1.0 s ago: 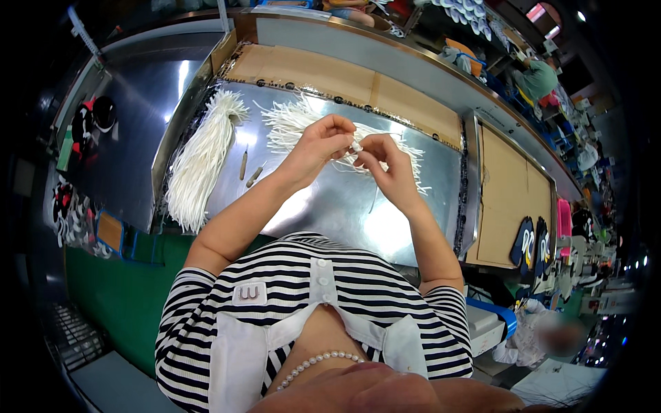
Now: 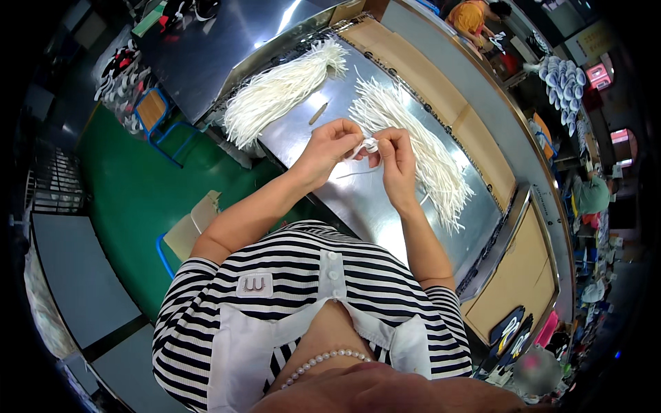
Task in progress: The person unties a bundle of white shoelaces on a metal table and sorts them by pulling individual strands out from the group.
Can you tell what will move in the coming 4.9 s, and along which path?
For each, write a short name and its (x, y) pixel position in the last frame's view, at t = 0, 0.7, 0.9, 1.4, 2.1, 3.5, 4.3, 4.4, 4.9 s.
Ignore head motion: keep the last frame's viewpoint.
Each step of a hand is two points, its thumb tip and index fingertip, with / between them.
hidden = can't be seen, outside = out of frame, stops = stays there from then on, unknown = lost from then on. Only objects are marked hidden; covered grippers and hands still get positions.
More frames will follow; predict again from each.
white shoelace: (368, 146) (250, 144) (233, 146) (224, 156) (257, 137) (223, 138) (370, 30) (371, 41) hidden
left hand: (359, 136)/(360, 137) (227, 140)/(229, 134) (226, 150)/(223, 144) (212, 148)/(209, 145) (249, 147)/(253, 146) (196, 129)/(205, 110) (283, 129)/(284, 122) (277, 150)/(277, 143) (272, 157)/(272, 152)
right hand: (382, 139)/(378, 141) (259, 130)/(261, 136) (236, 139)/(240, 143) (235, 141)/(231, 146) (271, 118)/(270, 125) (227, 134)/(223, 122) (362, 18)/(363, 12) (375, 44)/(378, 31) (317, 140)/(319, 130)

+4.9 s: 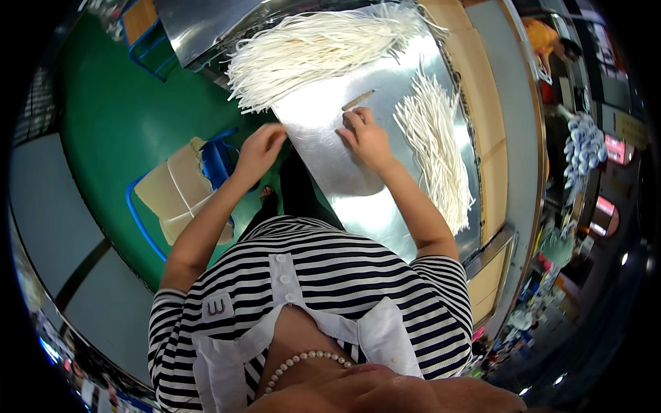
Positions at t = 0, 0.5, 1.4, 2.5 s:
wooden-handled awl: (357, 100) (354, 106) (314, 261) (335, 280)
small thread snips: (349, 123) (390, 209) (365, 275) (331, 300)
table drawer: hidden hidden (359, 255) (347, 276)
left hand: (283, 139)/(283, 132) (345, 111)/(340, 104) (314, 257)/(315, 255) (333, 277)/(337, 275)
right hand: (344, 132)/(349, 120) (374, 209)/(390, 201) (371, 271)/(373, 270) (328, 294)/(334, 292)

